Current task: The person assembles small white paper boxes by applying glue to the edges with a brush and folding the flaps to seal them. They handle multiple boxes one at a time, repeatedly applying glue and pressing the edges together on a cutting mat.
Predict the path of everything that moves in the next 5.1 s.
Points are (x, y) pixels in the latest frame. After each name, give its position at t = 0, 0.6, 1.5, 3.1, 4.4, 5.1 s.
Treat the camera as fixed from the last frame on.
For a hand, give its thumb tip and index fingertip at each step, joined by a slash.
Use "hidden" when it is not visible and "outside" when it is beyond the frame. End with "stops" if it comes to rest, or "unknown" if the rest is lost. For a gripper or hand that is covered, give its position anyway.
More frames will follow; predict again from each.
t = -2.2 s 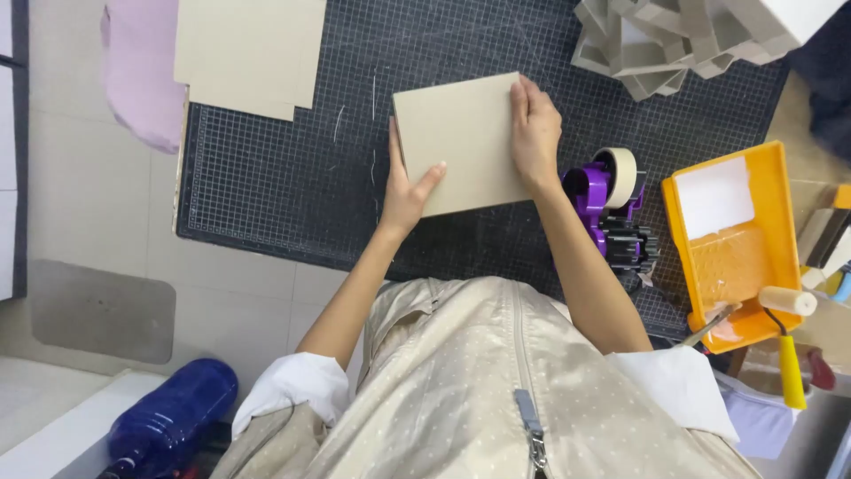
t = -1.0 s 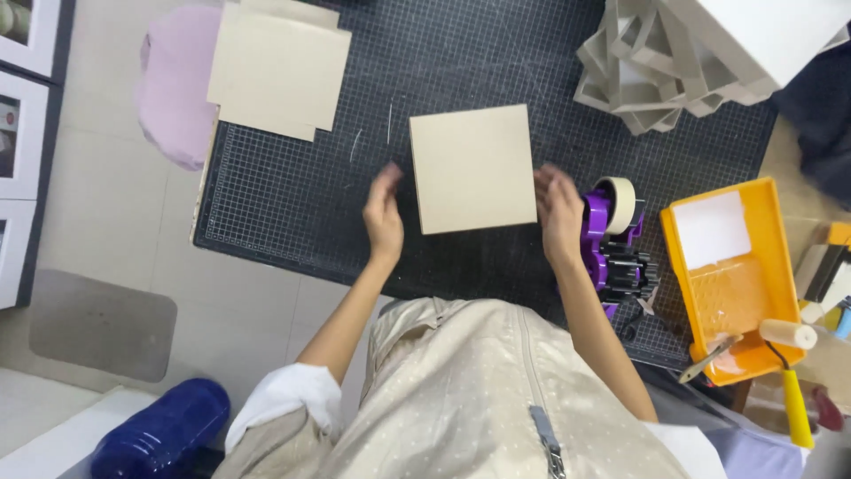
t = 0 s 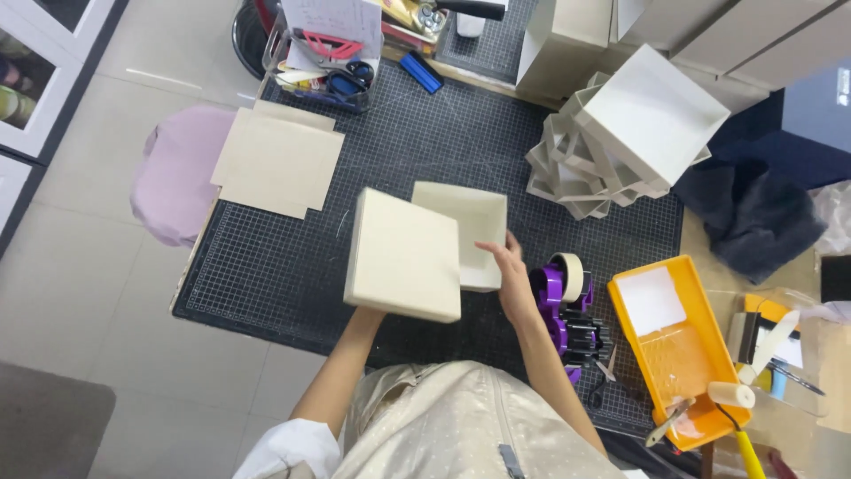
square cardboard box lid: (404, 255) (562, 180) (527, 273) (655, 128) stops
deep cardboard box base: (465, 233) (448, 215) (495, 24) (500, 59) stops
cardboard lid blank with flaps: (278, 160) (278, 160) (278, 160) (287, 156) (508, 288) (493, 299)
left hand: (401, 255)/(407, 228) (395, 241)/(419, 219) (472, 86)/(461, 81) (298, 190)/(244, 163) (412, 229)/(438, 243) (435, 246)/(445, 254)
right hand: (497, 249)/(477, 241) (602, 219)/(621, 193) (567, 299)/(591, 285) (663, 164)/(669, 151) (588, 322)/(569, 298) (532, 336)/(539, 308)

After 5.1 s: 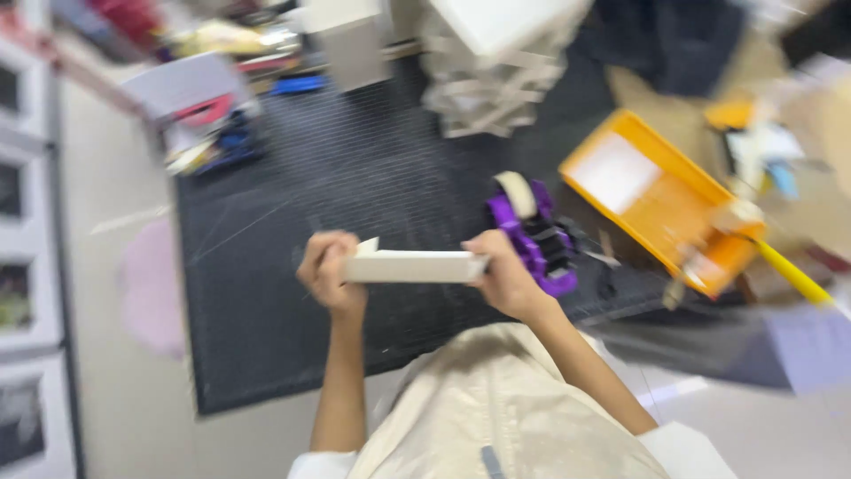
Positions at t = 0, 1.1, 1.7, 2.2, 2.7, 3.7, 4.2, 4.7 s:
cardboard lid blank with flaps: (415, 266) (435, 291) (437, 292) (436, 291) (439, 297) stops
wooden-handled glue brush: hidden hidden (748, 257) (727, 257) (699, 251) (593, 306) (583, 308) (434, 264)
left hand: (332, 249)/(350, 250) (478, 286)/(480, 271) (483, 297)/(476, 294) (481, 295)/(476, 291) (464, 307)/(477, 309) (459, 302)/(477, 304) (460, 303)/(478, 303) (457, 315)/(473, 312)
right hand: (474, 278)/(470, 249) (733, 270)/(727, 262) (750, 245)/(758, 256) (744, 239)/(743, 250) (675, 232)/(672, 242) (558, 303)/(559, 304) (555, 301)/(557, 304) (414, 270)/(410, 269)

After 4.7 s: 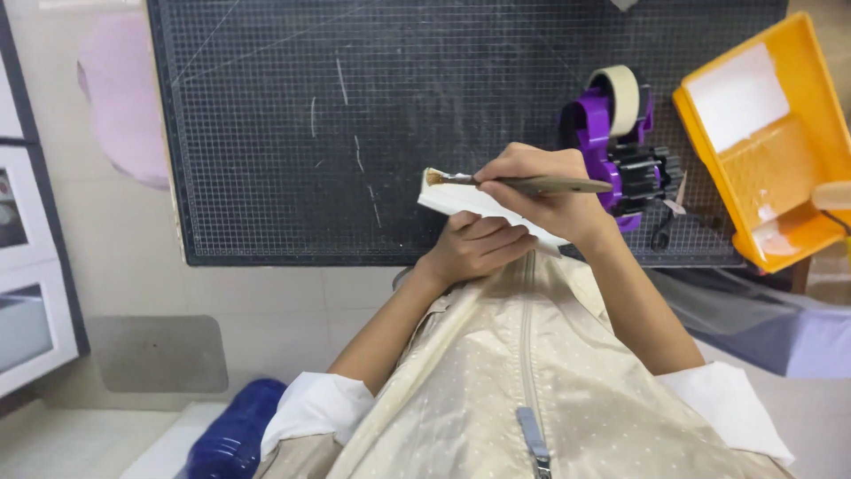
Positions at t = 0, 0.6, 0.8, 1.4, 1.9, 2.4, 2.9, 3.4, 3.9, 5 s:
cardboard lid blank with flaps: (485, 210) (483, 202) (487, 203) (488, 204) (496, 187) (496, 187) (491, 185) (489, 182) (489, 185) (497, 187)
wooden-handled glue brush: (521, 182) (492, 164) (492, 175) (724, 126) (793, 236) stops
small piece of masking tape: hidden hidden hidden hidden hidden (631, 190) (627, 188) (564, 129) (528, 144) (529, 144)
left hand: (514, 244)/(529, 242) (518, 238)/(528, 237) (516, 241)/(530, 237) (521, 230)/(529, 231) (511, 191)/(539, 198) (510, 188)/(541, 185) (520, 193)/(542, 180) (527, 191)/(547, 168) (556, 190)/(566, 175) (560, 188)/(570, 180)
right hand: (487, 182)/(483, 180) (461, 169)/(456, 167) (462, 175)/(455, 173) (687, 116)/(688, 111) (732, 208)/(713, 177) (674, 140)/(660, 177) (638, 178)/(648, 181) (583, 158)/(575, 137) (554, 153)/(545, 143) (554, 159)/(545, 144)

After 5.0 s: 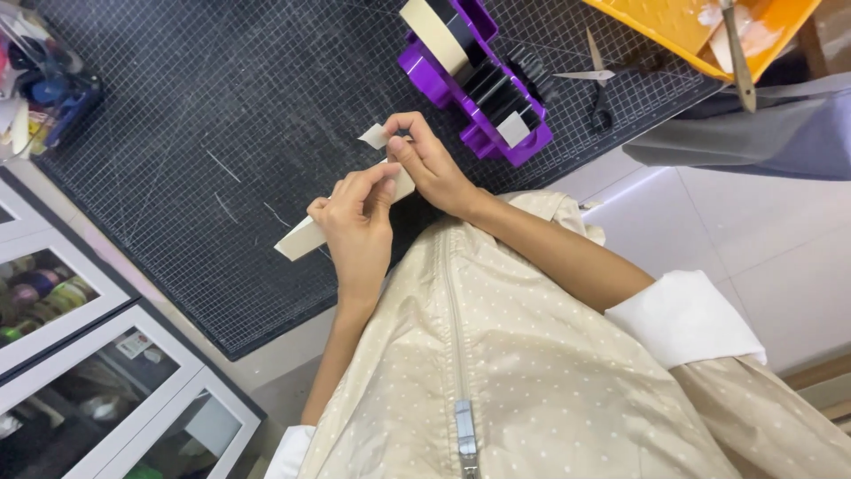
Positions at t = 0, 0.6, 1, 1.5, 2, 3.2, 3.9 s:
wooden-handled glue brush: (737, 51) (739, 30) outside (496, 192) (503, 204) (515, 175) (678, 48)
small piece of masking tape: (374, 136) outside (706, 95) (475, 167) (470, 173) (502, 100) (460, 174)
left hand: (397, 180)/(400, 168) (386, 184)/(399, 184) (389, 184)/(404, 185) (396, 186)/(382, 179) (396, 187)/(379, 187) (391, 189)/(384, 182) (389, 190)/(392, 178)
right hand: (397, 140)/(383, 129) (763, 76)/outside outside (486, 193)/(481, 165) (481, 197)/(471, 165) (505, 153)/(518, 97) (461, 172)/(465, 161)

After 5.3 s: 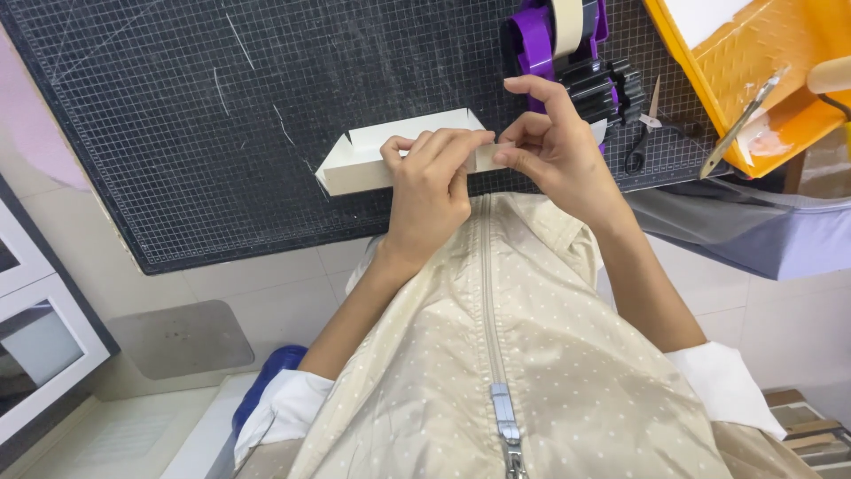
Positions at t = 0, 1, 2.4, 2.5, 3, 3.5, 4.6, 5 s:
cardboard lid blank with flaps: (406, 152) (405, 153) (414, 146) (416, 145) (416, 145) (412, 147) (400, 109) (402, 101)
wooden-handled glue brush: (742, 122) (742, 122) (742, 122) (742, 122) (742, 122) (742, 122) outside (820, 149)
small piece of masking tape: (488, 157) (487, 158) (486, 147) (486, 149) (484, 149) (487, 142) (317, 96) (323, 86)
left hand: (458, 159)/(494, 142) (463, 154)/(488, 153) (482, 137)/(492, 122) (484, 136)/(498, 121) (477, 137)/(507, 113) (468, 139)/(502, 107) (389, 117)/(358, 102) (404, 107)/(406, 106)
right hand: (494, 155)/(507, 87) (491, 154)/(505, 86) (501, 130)/(490, 154) (501, 129)/(491, 158) (500, 123)/(491, 158) (494, 113)/(474, 105) outside/(846, 131) (814, 128)/(785, 143)

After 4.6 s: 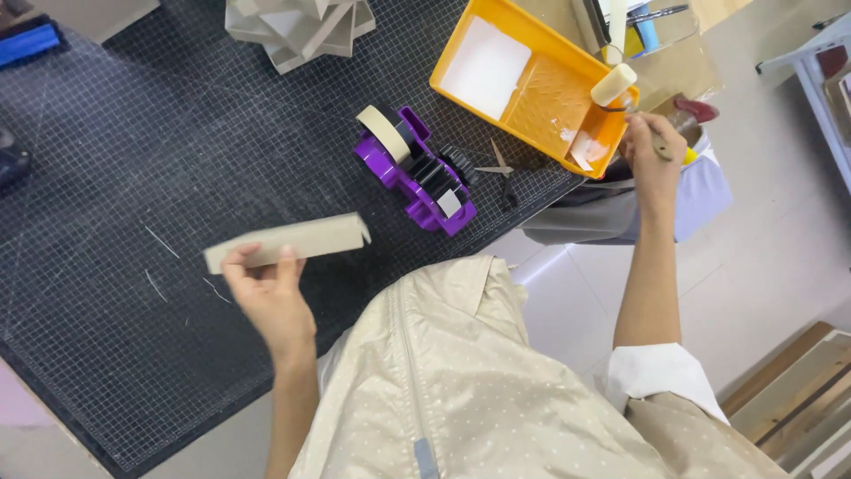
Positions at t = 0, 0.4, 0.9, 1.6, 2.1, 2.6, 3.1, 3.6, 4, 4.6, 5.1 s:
cardboard lid blank with flaps: (286, 242) (284, 236) (282, 237) (284, 228) (287, 230) (296, 230) stops
wooden-handled glue brush: (646, 128) (618, 141) (631, 132) (469, 173) (380, 191) (378, 195) (378, 195) (380, 198) (418, 197) (443, 242) (438, 227)
small piece of masking tape: (214, 259) (216, 251) (213, 250) (213, 242) (218, 244) (229, 244) stops
left hand: (280, 250)/(249, 250) (289, 239)/(287, 239) (349, 240)/(343, 215) (352, 224)/(347, 205) (356, 227)/(350, 208) (356, 229)/(348, 211) (357, 229)/(350, 212) (358, 232)/(352, 218) (370, 223)/(347, 214) stops
right hand: (635, 118)/(623, 125) (609, 129)/(598, 145) (617, 121)/(601, 128) (456, 191)/(453, 193) (359, 228)/(369, 212) (361, 228)/(374, 215) (361, 231)/(374, 217) (364, 235)/(374, 221) (416, 210)/(392, 186) (418, 235)/(411, 237) (415, 226)/(409, 225)

